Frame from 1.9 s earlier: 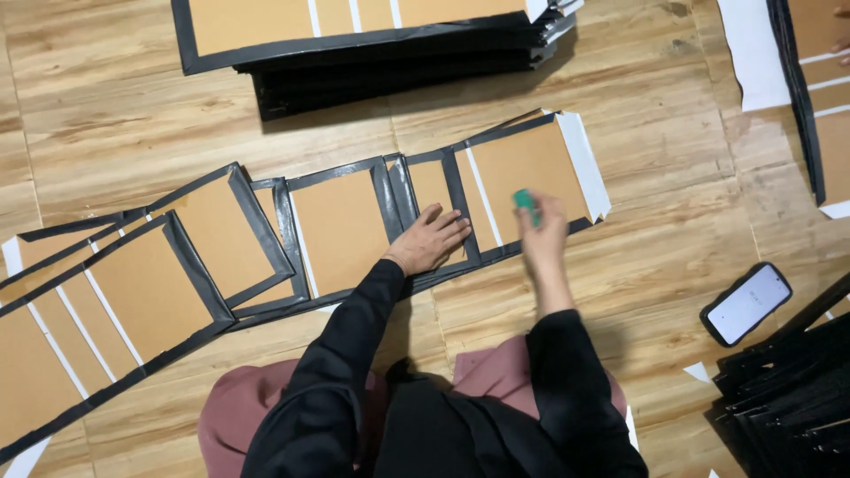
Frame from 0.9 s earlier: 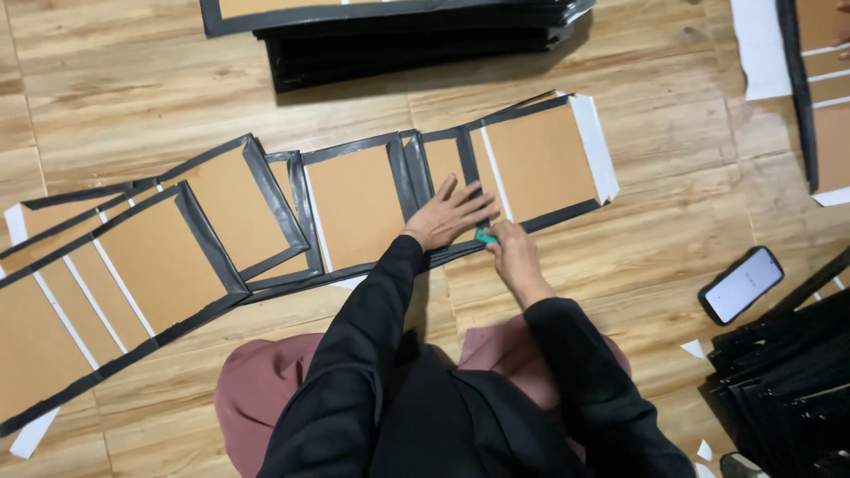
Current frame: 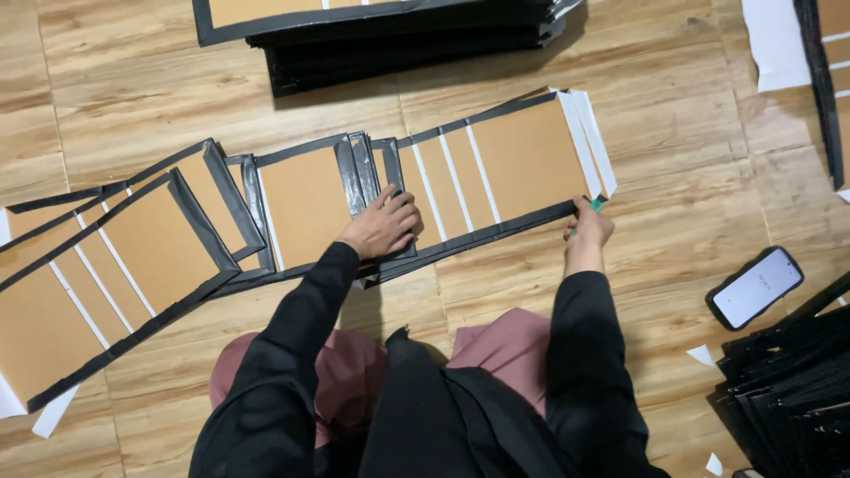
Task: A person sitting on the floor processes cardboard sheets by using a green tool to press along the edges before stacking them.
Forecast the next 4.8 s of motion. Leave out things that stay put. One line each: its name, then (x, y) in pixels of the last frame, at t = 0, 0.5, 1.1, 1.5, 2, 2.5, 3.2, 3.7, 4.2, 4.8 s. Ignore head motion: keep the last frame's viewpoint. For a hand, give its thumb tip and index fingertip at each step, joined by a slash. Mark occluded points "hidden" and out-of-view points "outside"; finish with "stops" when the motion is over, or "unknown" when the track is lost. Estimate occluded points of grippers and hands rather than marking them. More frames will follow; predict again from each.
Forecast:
green pressing tool: (596, 204) (593, 204) (554, 226) (545, 214) (558, 211) (503, 186) (504, 223) (546, 224) (557, 213) (524, 246)
black-edged cardboard sheet: (382, 173) (367, 192) stops
black-edged cardboard sheet: (491, 175) (490, 179) (463, 201) (462, 193) (450, 183) (430, 177) (428, 177) (429, 186) (432, 178) (410, 193)
black-edged cardboard sheet: hidden (566, 158) (566, 158) (566, 158) (566, 158) (566, 158) (566, 158) (566, 158) (532, 142) (483, 208)
left hand: (416, 236)/(415, 216) (470, 251)/(471, 210) (423, 267)/(421, 233) (438, 260)/(437, 215) (505, 215)/(521, 197) (484, 227)/(497, 191) (479, 224)/(500, 192) (491, 241)/(500, 201) (494, 222)/(516, 197) (447, 248)/(461, 227)
right hand: (576, 197)/(583, 206) (575, 199)/(592, 207) (526, 229)/(541, 229) (524, 222)/(538, 216) (535, 214)/(545, 208) (500, 194)/(505, 179) (506, 229)/(506, 218) (550, 224)/(547, 216) (555, 180)/(558, 188) (506, 237)/(515, 242)

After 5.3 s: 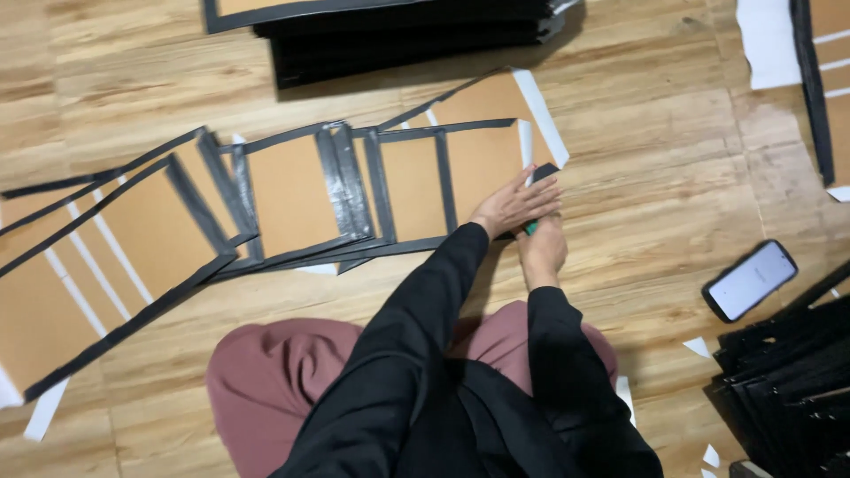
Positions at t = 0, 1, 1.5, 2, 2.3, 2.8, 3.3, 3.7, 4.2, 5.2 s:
green pressing tool: (531, 227) (508, 157) (517, 232) (570, 205) (560, 188) (543, 189) (577, 220) (554, 230) (549, 221) (522, 229)
black-edged cardboard sheet: (413, 190) (413, 190) (413, 190) (408, 167) (413, 191) stops
black-edged cardboard sheet: (482, 166) (472, 162) (474, 165) (442, 118) (433, 194) stops
black-edged cardboard sheet: (485, 102) (485, 102) (485, 102) (485, 102) (491, 102) (497, 117) (497, 183) (495, 183) (532, 187) (494, 171)
left hand: (530, 209)/(558, 202) (505, 204)/(508, 201) (512, 202)/(519, 197) (470, 196)/(474, 179) (503, 179)/(495, 146) (503, 206)/(497, 164) (489, 244)/(494, 224) (546, 219)/(569, 205) (523, 200)/(518, 127) (522, 200)/(557, 141)
right hand: (519, 229)/(537, 219) (508, 166)/(512, 153) (517, 240)/(521, 230) (578, 173)/(575, 182) (544, 184)/(548, 189) (519, 175)/(531, 178) (545, 233)/(563, 227) (542, 246)/(555, 221) (538, 243)/(555, 215) (537, 238)/(534, 200)

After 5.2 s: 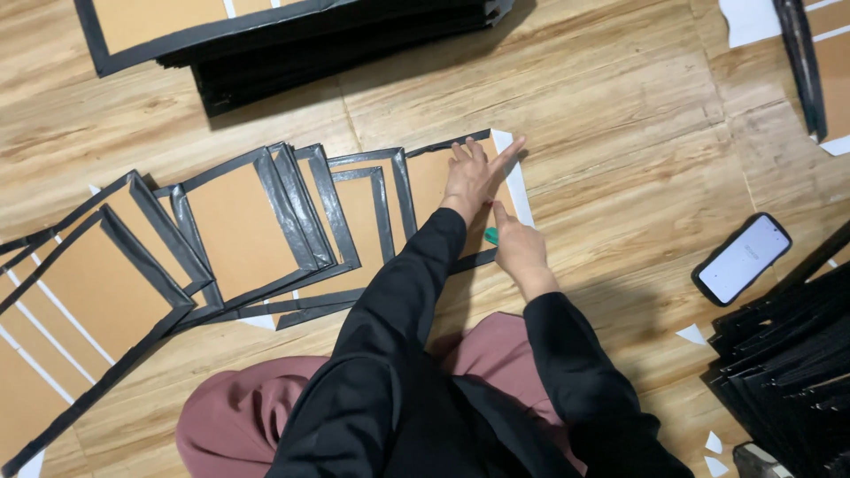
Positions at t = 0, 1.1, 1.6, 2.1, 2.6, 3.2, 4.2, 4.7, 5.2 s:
green pressing tool: (491, 236) (519, 178) (501, 173) (519, 253) (520, 169) (533, 191) (520, 228) (523, 185) (482, 157)
black-edged cardboard sheet: (441, 193) (454, 214) (448, 202) (457, 213) (450, 203) (449, 194) (446, 187) (467, 227) (452, 208)
left hand: (490, 201)/(517, 137) (490, 203)/(492, 159) (492, 204)/(485, 162) (492, 203)/(484, 165) (492, 206)/(486, 161) (499, 239)/(515, 214) (499, 236)/(500, 224) (483, 195)/(476, 139) (480, 195)/(464, 140)
right hand: (507, 244)/(501, 203) (525, 183)/(523, 164) (507, 182)/(505, 171) (525, 260)/(521, 246) (518, 181)/(520, 164) (528, 194)/(529, 177) (522, 233)/(520, 223) (528, 186)/(526, 183) (482, 167)/(492, 157)

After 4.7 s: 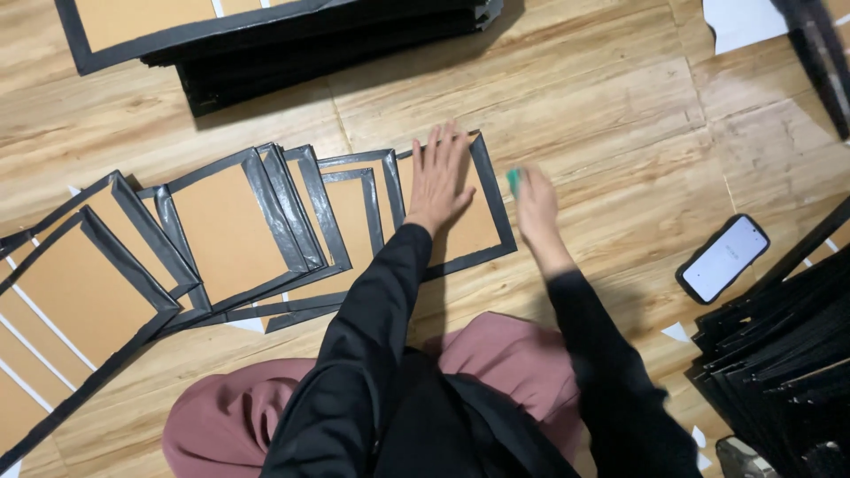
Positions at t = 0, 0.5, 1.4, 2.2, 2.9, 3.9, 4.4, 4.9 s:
green pressing tool: (513, 181) (472, 153) (502, 142) (516, 152) (507, 189) (520, 172) (513, 231) hidden
black-edged cardboard sheet: (458, 212) (442, 194) (439, 166) (444, 164) (457, 163) (452, 150) (433, 164) (381, 273)
left hand: (473, 190)/(466, 134) (470, 191)/(455, 135) (476, 181)/(472, 132) (468, 171)/(481, 137) (471, 173)/(493, 140) (491, 210)/(499, 189) (483, 211)/(490, 189) (105, 320)/(53, 317)
right hand: (518, 181)/(515, 178) (472, 163)/(482, 153) (492, 145)/(493, 143) (511, 133)/(495, 133) (502, 195)/(503, 183) (505, 178)/(511, 162) (509, 242)/(511, 230) (447, 234)/(448, 228)

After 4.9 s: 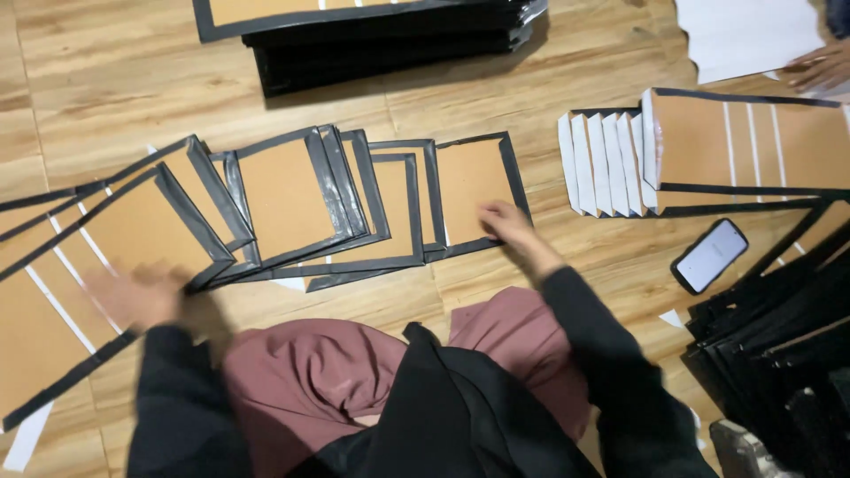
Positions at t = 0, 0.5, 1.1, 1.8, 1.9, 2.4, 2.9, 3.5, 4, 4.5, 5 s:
bunch of black-edged cardboard sheets: (206, 223) (198, 224) (285, 229) (319, 235) (318, 232) (314, 215) (319, 222) (420, 230) (417, 254) (412, 263) (397, 256)
black-edged cardboard sheet: (396, 208) (381, 204) (426, 202) (405, 201) (405, 201) (405, 201) (405, 201) hidden hidden hidden hidden
black-edged cardboard sheet: (425, 197) (412, 180) (456, 171) (458, 181) (458, 181) (458, 181) (458, 181) hidden hidden hidden hidden
black-edged cardboard sheet: (471, 186) (410, 194) (410, 194) (410, 194) (410, 194) (410, 194) (410, 194) (410, 194) (449, 131) (452, 155) (464, 133)
left hand: (165, 271)/(121, 261) (186, 258)/(146, 248) (382, 265)/(352, 228) (125, 310)/(95, 332) (132, 297)/(99, 320) (157, 267)/(146, 280) (275, 157)/(237, 124) (419, 176)/(400, 140) (430, 191)/(400, 166) (434, 189)/(404, 179) (438, 196)/(410, 181)
right hand: (479, 215)/(478, 211) (393, 220)/(431, 204) (453, 217)/(483, 197) (442, 206)/(479, 206) (439, 202)/(476, 204) (403, 187)/(441, 168) (402, 210)/(428, 198) (533, 213)/(566, 207) (515, 229)/(550, 249) (506, 237)/(532, 242) (483, 224)/(503, 216)

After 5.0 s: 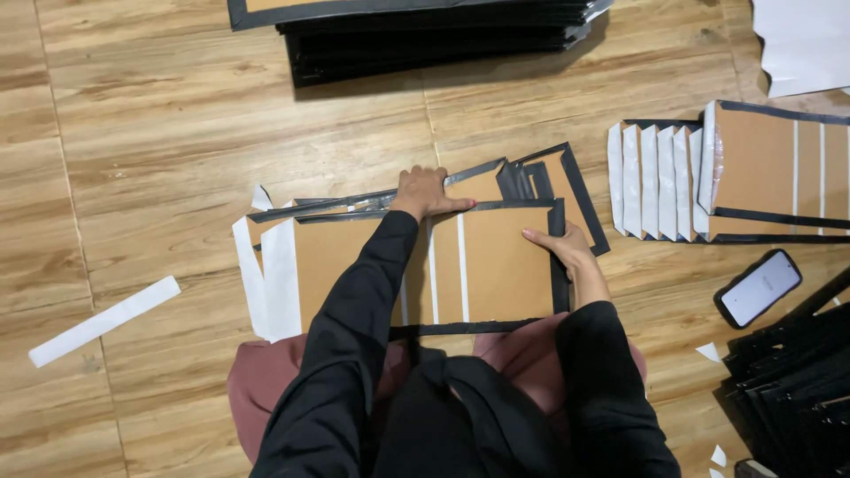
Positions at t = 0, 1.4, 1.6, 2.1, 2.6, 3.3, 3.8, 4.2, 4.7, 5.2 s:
bunch of black-edged cardboard sheets: (425, 259) (439, 262) (430, 264) (421, 280) (435, 315) (431, 341) (420, 311) (415, 319) (394, 292) (395, 294)
left hand: (478, 203)/(445, 182) (473, 201)/(474, 207) (459, 215)/(467, 209) (382, 211)/(393, 210) (434, 342)/(441, 274) (394, 356)/(402, 318) (377, 348)/(384, 284) (328, 348)/(326, 321) (326, 313)/(317, 280) (324, 317)/(315, 289)
right hand: (522, 236)/(542, 227) (543, 242)/(555, 228) (538, 237)/(553, 224) (563, 287)/(572, 257) (584, 335)/(622, 298) (530, 347)/(527, 299) (509, 345)/(499, 284) (487, 329)/(487, 299) (469, 301)/(468, 263) (460, 310)/(468, 272)

